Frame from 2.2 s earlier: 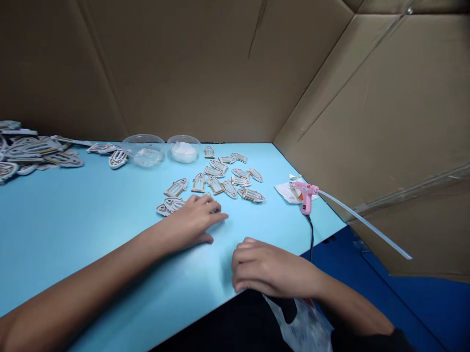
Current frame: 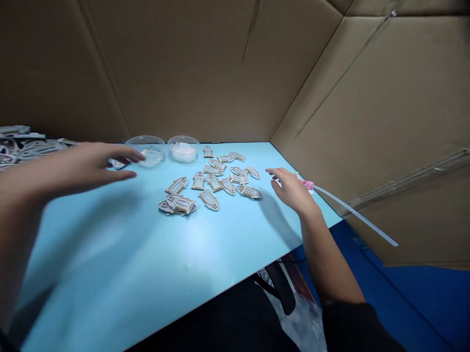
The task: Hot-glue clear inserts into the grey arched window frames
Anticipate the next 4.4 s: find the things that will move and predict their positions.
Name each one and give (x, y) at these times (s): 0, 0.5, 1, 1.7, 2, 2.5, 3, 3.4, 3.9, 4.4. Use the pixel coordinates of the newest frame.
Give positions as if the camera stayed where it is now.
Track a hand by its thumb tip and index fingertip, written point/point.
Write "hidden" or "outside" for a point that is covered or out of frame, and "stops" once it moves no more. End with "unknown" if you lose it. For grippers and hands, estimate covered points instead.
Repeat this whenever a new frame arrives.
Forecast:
bunch of small grey arched window frames: (253, 173) (250, 167) (234, 152) (207, 153) (204, 151) (204, 151) (209, 152) (222, 149) (224, 153) (214, 155)
stack of small grey arched window frames: (177, 186) (179, 182) (173, 182) (170, 179) (170, 179) (169, 179) (169, 179) (169, 179) (169, 176) (196, 165)
left hand: (147, 176)/(150, 164) (184, 183)/(175, 173) (179, 189)/(177, 174) (173, 183)/(174, 171) (173, 183)/(174, 171) (190, 174)/(190, 159) (170, 175)/(167, 174) (171, 182)/(172, 171) (173, 176)/(170, 167) (197, 168)/(200, 155)
right hand: (271, 180)/(264, 175) (247, 169)/(251, 165) (233, 156)/(234, 152) (201, 151)/(207, 151) (206, 149)/(211, 141) (185, 168)/(184, 133) (203, 151)/(209, 148) (217, 154)/(219, 150) (220, 161)/(221, 157) (211, 163)/(215, 158)

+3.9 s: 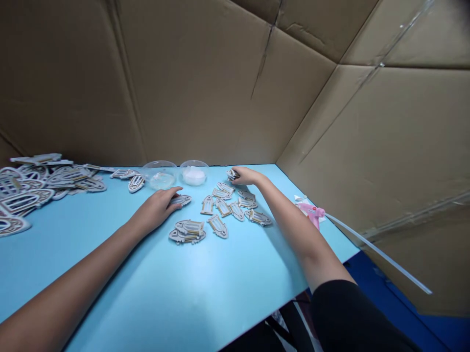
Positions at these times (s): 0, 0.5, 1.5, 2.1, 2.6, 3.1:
bunch of small grey arched window frames: (233, 175) (223, 177) (242, 187) (240, 188) (245, 187) (247, 184)
stack of small grey arched window frames: (181, 200) (207, 190) (222, 185) (206, 200) (229, 207) (227, 207)
left hand: (185, 200)/(182, 190) (208, 193)/(211, 179) (218, 193)/(221, 187) (211, 204)/(206, 198) (219, 214)/(235, 209) (218, 214)/(227, 206)
right hand: (229, 183)/(230, 179) (220, 185)/(224, 180) (242, 194)/(244, 187) (240, 194)/(242, 188) (245, 192)/(247, 186) (248, 191)/(250, 185)

